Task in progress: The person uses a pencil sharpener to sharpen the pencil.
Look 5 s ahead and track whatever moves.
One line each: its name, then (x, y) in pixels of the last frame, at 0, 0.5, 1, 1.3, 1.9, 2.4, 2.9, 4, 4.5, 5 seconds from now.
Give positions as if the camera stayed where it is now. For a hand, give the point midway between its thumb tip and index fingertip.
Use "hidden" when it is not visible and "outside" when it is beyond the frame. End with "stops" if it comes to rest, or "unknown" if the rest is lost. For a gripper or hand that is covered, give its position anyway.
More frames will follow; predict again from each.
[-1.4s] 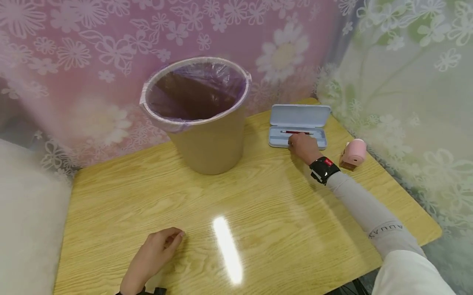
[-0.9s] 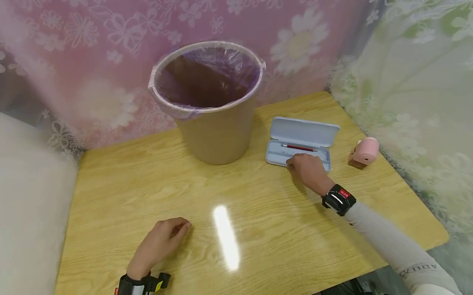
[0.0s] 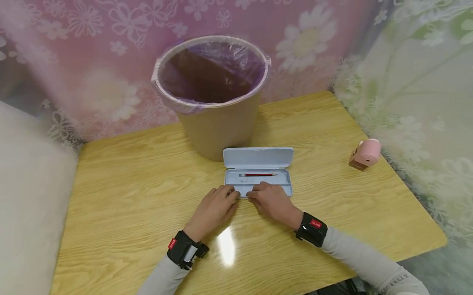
light blue pencil case: (258, 171) (229, 182) (194, 182) stops
red pencil: (258, 175) (231, 183) (197, 182) (195, 182) (195, 182) (196, 182) (196, 182) (199, 182) (199, 182) (215, 181)
pink hand-crank pencil sharpener: (366, 154) (366, 154) (366, 154) (366, 154) (366, 154) (357, 157) (322, 160) (247, 181) stops
left hand: (239, 199) (213, 210) (183, 214) (182, 208) (198, 203) (203, 206) (201, 201) (199, 184) (200, 183) (213, 184)
right hand: (252, 198) (248, 200) (251, 199) (249, 201) (345, 155) (354, 161) (322, 163) (244, 183) stops

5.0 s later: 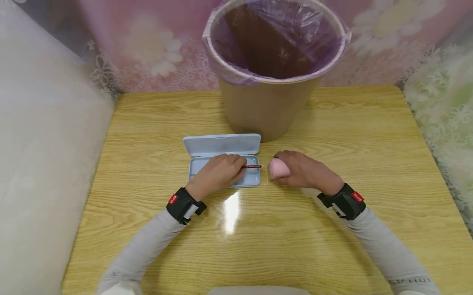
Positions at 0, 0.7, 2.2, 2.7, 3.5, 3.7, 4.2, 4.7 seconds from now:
red pencil: (248, 166) (250, 168) (265, 167) (263, 168) (258, 169) (257, 169) stops
pink hand-crank pencil sharpener: (279, 169) (278, 169) (277, 168) (277, 169) (285, 172) (294, 172) stops
left hand: (246, 169) (247, 170) (267, 170) (265, 173) (281, 163) (294, 167) (291, 173) (291, 173)
right hand: (278, 174) (278, 174) (274, 174) (274, 175) (280, 168) (298, 175) (300, 184) (309, 181)

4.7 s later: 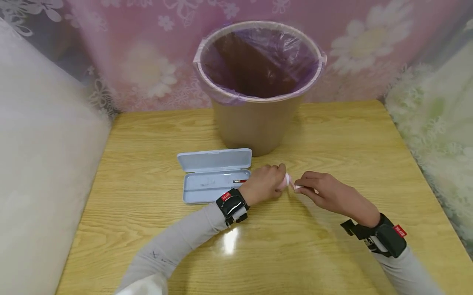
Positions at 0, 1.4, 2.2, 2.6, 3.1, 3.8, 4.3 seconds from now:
right hand: (299, 191) (294, 190) (299, 174) (294, 166) (290, 176) (300, 202) (302, 189)

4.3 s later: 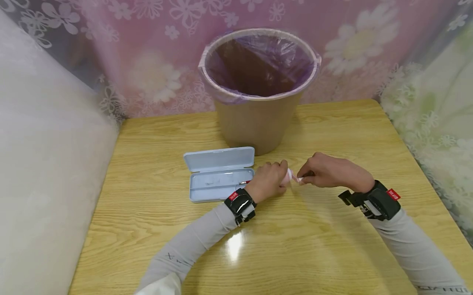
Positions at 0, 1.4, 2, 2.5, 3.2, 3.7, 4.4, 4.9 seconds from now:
right hand: (302, 183) (295, 180) (302, 193) (300, 178) (293, 163) (293, 179) (300, 192) (302, 180)

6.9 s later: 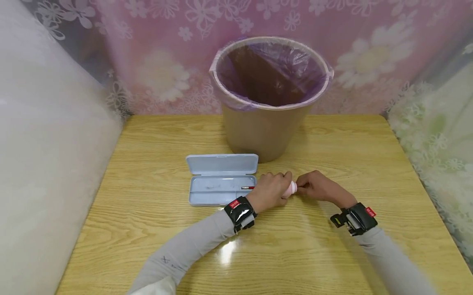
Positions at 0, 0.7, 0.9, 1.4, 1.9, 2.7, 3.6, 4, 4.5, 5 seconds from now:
right hand: (296, 192) (306, 189) (300, 179) (296, 191) (298, 205) (300, 174) (301, 205) (304, 203) (304, 180) (298, 188)

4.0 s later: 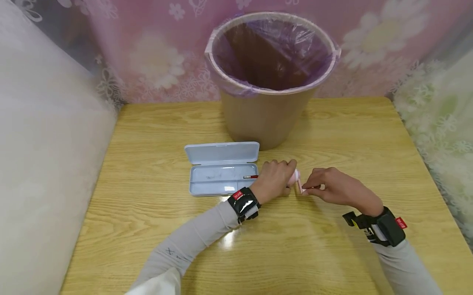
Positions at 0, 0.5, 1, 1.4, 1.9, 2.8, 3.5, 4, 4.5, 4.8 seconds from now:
right hand: (307, 193) (308, 170) (301, 177) (301, 190) (307, 192) (301, 170) (303, 201) (307, 178) (301, 165) (300, 181)

